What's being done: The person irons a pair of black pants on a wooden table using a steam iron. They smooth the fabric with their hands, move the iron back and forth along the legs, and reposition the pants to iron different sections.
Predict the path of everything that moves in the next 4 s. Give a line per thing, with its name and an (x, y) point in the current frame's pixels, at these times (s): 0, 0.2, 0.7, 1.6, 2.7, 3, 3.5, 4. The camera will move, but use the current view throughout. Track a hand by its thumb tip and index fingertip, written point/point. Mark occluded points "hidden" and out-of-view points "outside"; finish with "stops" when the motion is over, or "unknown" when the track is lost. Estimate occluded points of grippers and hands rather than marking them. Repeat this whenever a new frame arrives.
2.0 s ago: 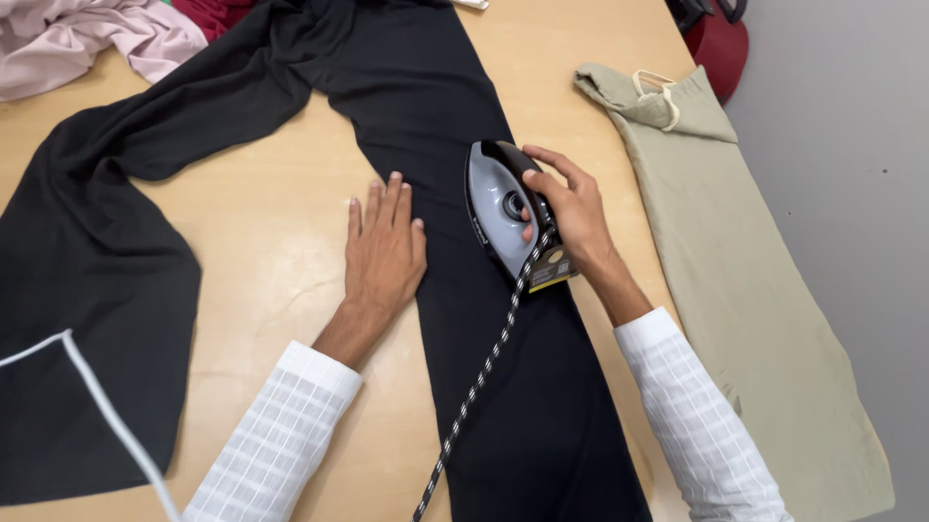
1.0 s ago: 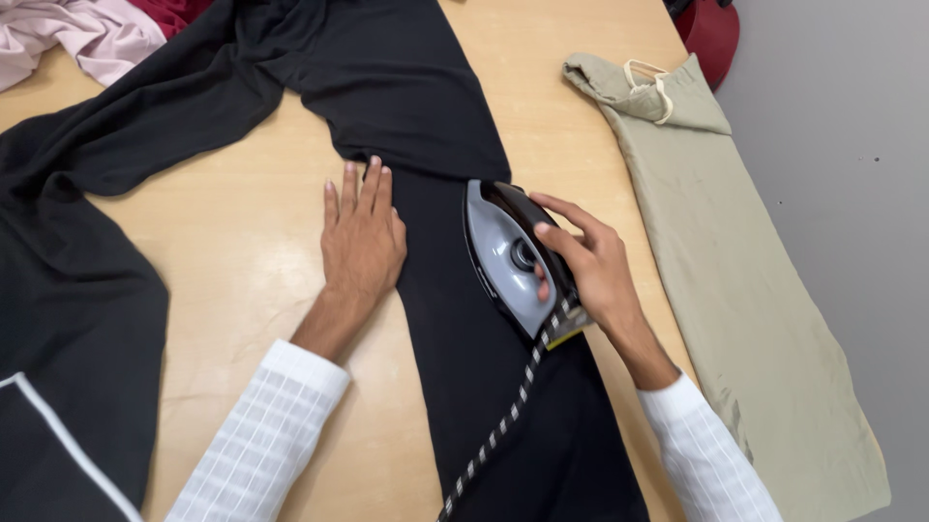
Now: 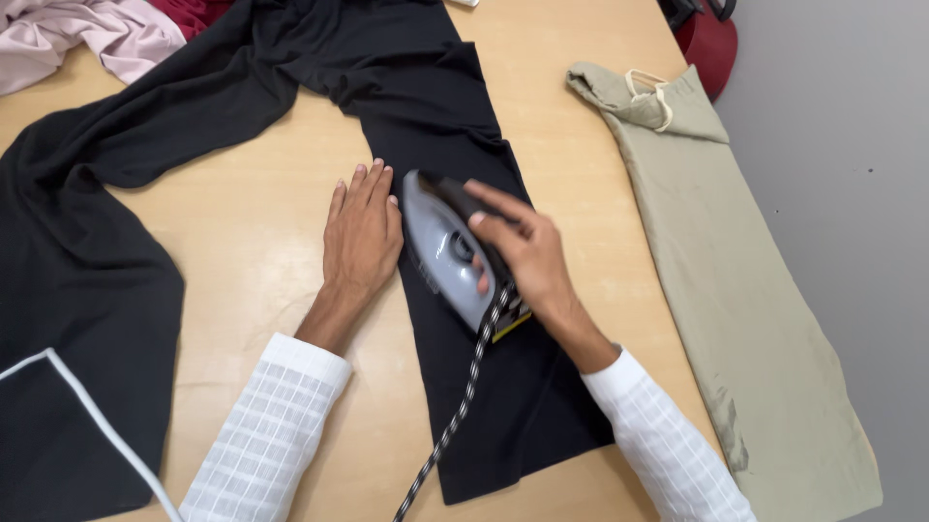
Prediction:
black and grey steam iron: (459, 252) (462, 250) (526, 261) (522, 339) (508, 420) (409, 354) (291, 367) (166, 421)
left hand: (391, 202)/(385, 171) (393, 205)/(382, 169) (391, 205)/(380, 169) (406, 224)/(412, 193) (405, 231)/(408, 205) (261, 311)/(268, 287) (229, 472)/(168, 413) outside/(81, 488)
right hand: (478, 218)/(469, 185) (476, 219)/(466, 188) (547, 225)/(535, 195) (550, 324)/(518, 299) (551, 425)/(506, 396) (402, 348)/(375, 314) (247, 379)/(242, 315) (81, 435)/(55, 363)

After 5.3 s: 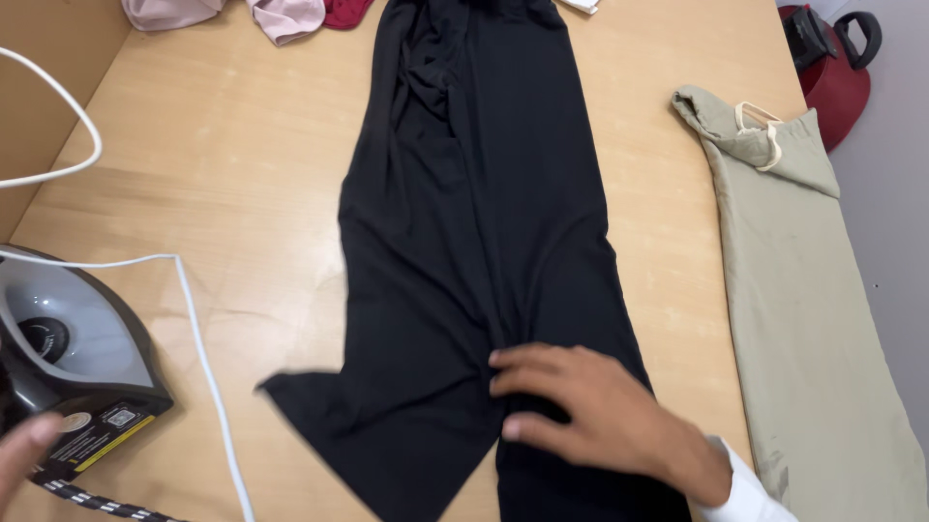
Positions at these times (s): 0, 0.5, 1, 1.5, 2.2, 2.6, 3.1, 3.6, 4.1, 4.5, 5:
black pants: (486, 261) (480, 259) (550, 264) (523, 262) (489, 213) (481, 199) (466, 174) (466, 184) (459, 209) (465, 231) (468, 246)
left hand: (96, 387)/(75, 322) (411, 358)/(400, 293) (446, 465)/(458, 384) (484, 217)/(487, 183) (392, 58)/(383, 30) (405, 32)/outside (395, 0)/outside (390, 34)/(391, 9) (391, 111)/(388, 75) (388, 134)/(383, 98) (390, 394)/(385, 324)
right hand: (510, 415)/(503, 375) (510, 163)/(518, 128) (599, 169)/(616, 140) (512, 155)/(517, 120) (514, 141)/(518, 124) (475, 43)/(488, 25) (485, 17)/outside (567, 134)/(575, 102) (493, 127)/(506, 92) (485, 163)/(505, 124) (403, 511)/(407, 379)

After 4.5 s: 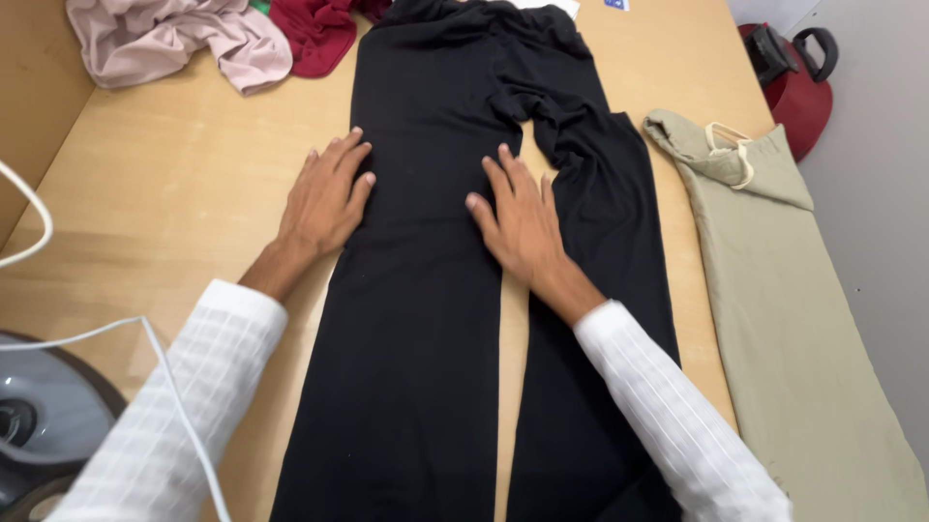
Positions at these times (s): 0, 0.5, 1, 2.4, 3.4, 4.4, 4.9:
black and grey steam iron: (46, 421) (46, 421) (46, 421) (231, 321) (468, 159) (450, 70) (434, 46)
black pants: (457, 261) (466, 273) (471, 256) (475, 241) stops
left hand: (372, 180)/(365, 144) (387, 455)/(378, 382) (371, 335)/(360, 277) (93, 317)/(82, 278) (387, 174)/(381, 136) (384, 143)/(381, 102) (382, 133)/(372, 90)
right hand: (471, 204)/(489, 162) outside/(404, 438) (416, 422)/(424, 340) (161, 355)/(200, 270) (470, 125)/(474, 101) (447, 7)/outside outside

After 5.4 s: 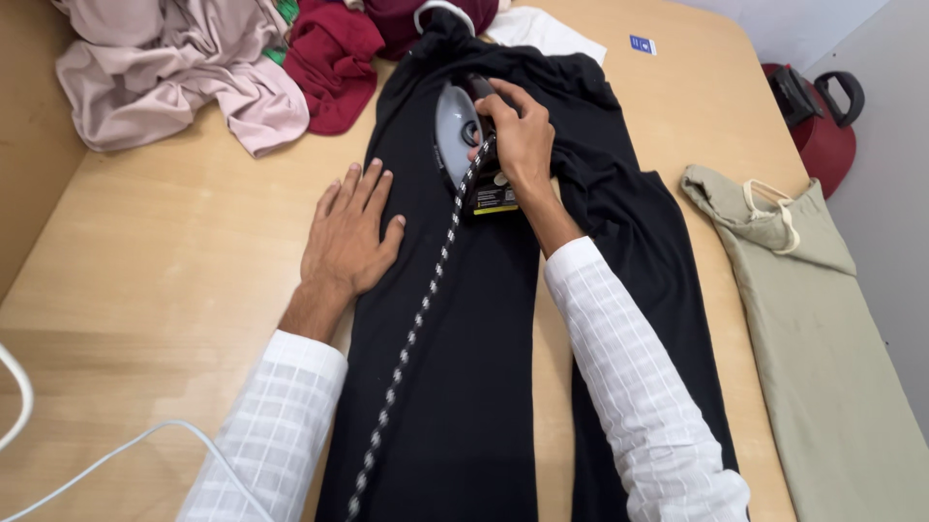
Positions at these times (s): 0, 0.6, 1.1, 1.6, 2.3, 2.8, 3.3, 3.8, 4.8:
black and grey steam iron: (472, 145) (489, 170) (482, 226) (570, 213) (559, 165) (563, 183) (442, 260) (511, 222) (508, 224)
black pants: (486, 290) (486, 290) (486, 290) (486, 290) (493, 289) (523, 415) stops
left hand: (399, 221)/(385, 172) (385, 211)/(375, 166) (374, 219)/(372, 176) (380, 205)/(377, 160) (377, 164)/(372, 133) (380, 226)/(383, 188) (376, 228)/(375, 180) (385, 231)/(389, 190) (379, 235)/(391, 192)
right hand: (484, 107)/(481, 84) (505, 136)/(501, 107) (491, 196)/(489, 164) (602, 177)/(595, 151) (590, 135)/(586, 114) (582, 143)/(568, 143) (458, 226)/(454, 185) (529, 190)/(528, 156) (530, 188)/(522, 156)

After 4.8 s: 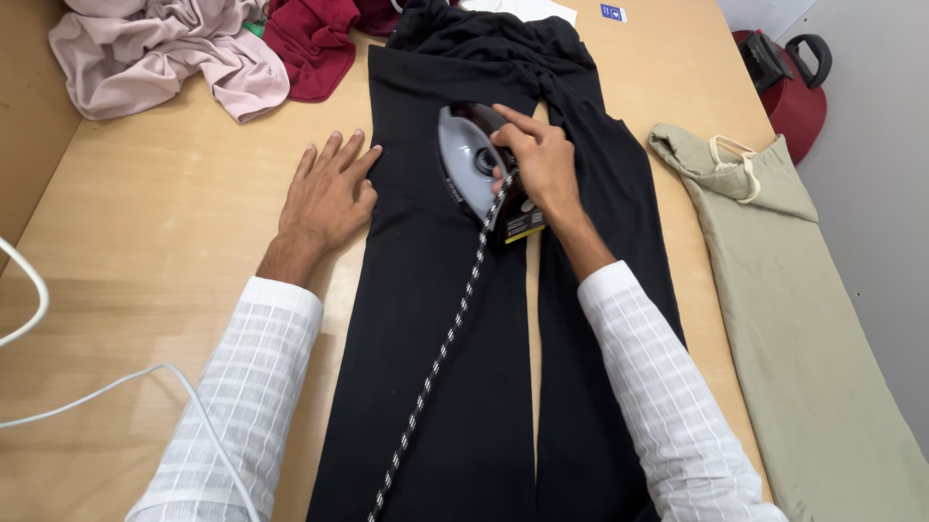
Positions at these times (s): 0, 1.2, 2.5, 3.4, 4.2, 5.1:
black and grey steam iron: (483, 171) (501, 176) (466, 214) (485, 182) (527, 203) (444, 270)
black pants: (479, 273) (479, 273) (481, 320) (477, 264) (484, 296) (489, 373)
left hand: (365, 187)/(375, 148) (384, 197)/(384, 147) (379, 195)/(378, 154) (386, 168)/(379, 128) (399, 249)/(386, 203) (372, 260)/(373, 212)
right hand: (502, 135)/(495, 107) (525, 136)/(513, 112) (480, 179)/(477, 145) (500, 140)/(497, 115) (552, 159)/(550, 134) (460, 242)/(447, 197)

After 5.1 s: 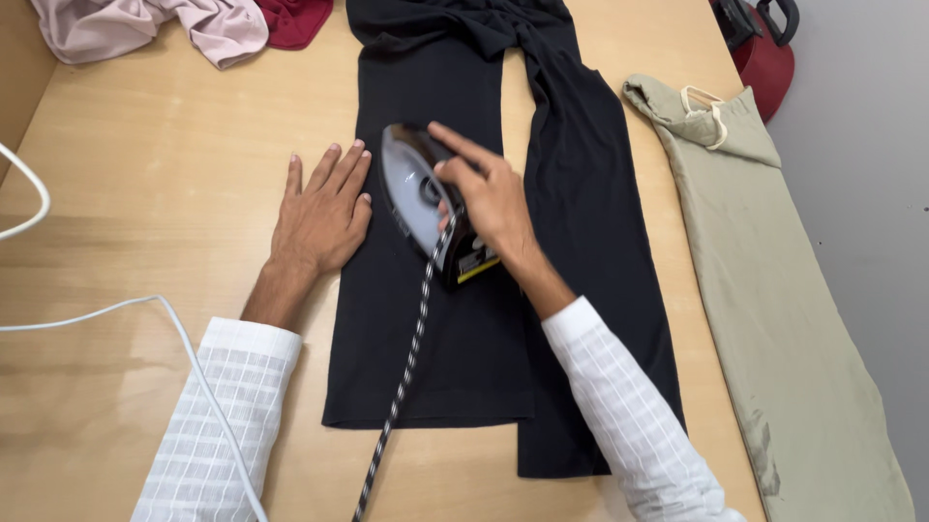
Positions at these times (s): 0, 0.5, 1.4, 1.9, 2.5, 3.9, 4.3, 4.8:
black and grey steam iron: (431, 200) (472, 200) (437, 189) (396, 201) (435, 243) (426, 291) (464, 281) (425, 349)
black pants: (472, 297) (472, 297) (455, 298) (410, 165) stops
left hand: (363, 200)/(362, 154) (362, 200)/(363, 155) (333, 258)/(336, 209) (316, 241)/(318, 196) (314, 237)/(317, 192) (318, 278)/(327, 224) (313, 274)/(326, 230) (328, 272)/(322, 236)
right hand: (446, 171)/(433, 131) (491, 165)/(482, 128) (450, 151)/(440, 116) (407, 173)/(402, 130) (449, 211)/(438, 168) (441, 272)/(420, 219) (486, 265)/(449, 220) (472, 343)/(403, 319)

